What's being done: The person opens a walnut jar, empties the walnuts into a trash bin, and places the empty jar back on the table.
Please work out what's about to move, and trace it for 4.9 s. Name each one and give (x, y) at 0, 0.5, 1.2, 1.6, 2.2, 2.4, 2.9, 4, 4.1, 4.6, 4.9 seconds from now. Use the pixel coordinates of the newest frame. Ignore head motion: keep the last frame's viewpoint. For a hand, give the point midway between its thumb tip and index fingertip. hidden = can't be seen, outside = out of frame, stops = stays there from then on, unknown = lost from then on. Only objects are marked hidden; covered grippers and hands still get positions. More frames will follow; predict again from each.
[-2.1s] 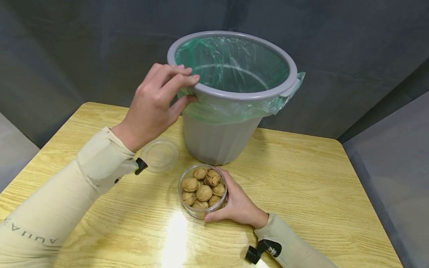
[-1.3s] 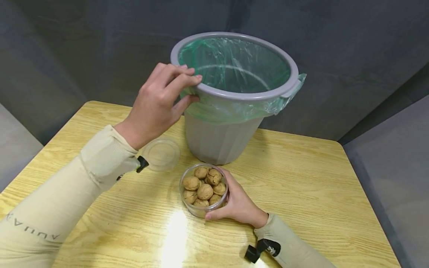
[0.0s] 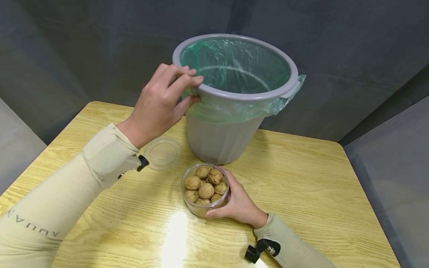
clear plastic jar of walnuts: (205, 190) (205, 190) (205, 190) (206, 189) (206, 188) (206, 189) (206, 188) (207, 187) (207, 187) (207, 186) (209, 182)

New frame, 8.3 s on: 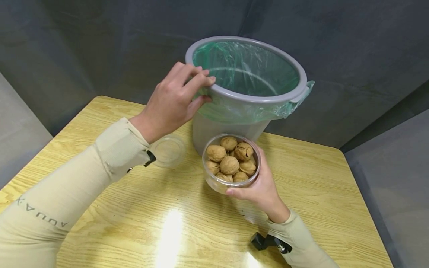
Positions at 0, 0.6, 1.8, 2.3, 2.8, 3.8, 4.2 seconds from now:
clear plastic jar of walnuts: (231, 164) (237, 161) (248, 157) (251, 157) (254, 156) (262, 154) (264, 153)
right hand: (240, 164) (247, 161) (257, 159) (260, 158) (263, 158) (270, 157) (271, 157)

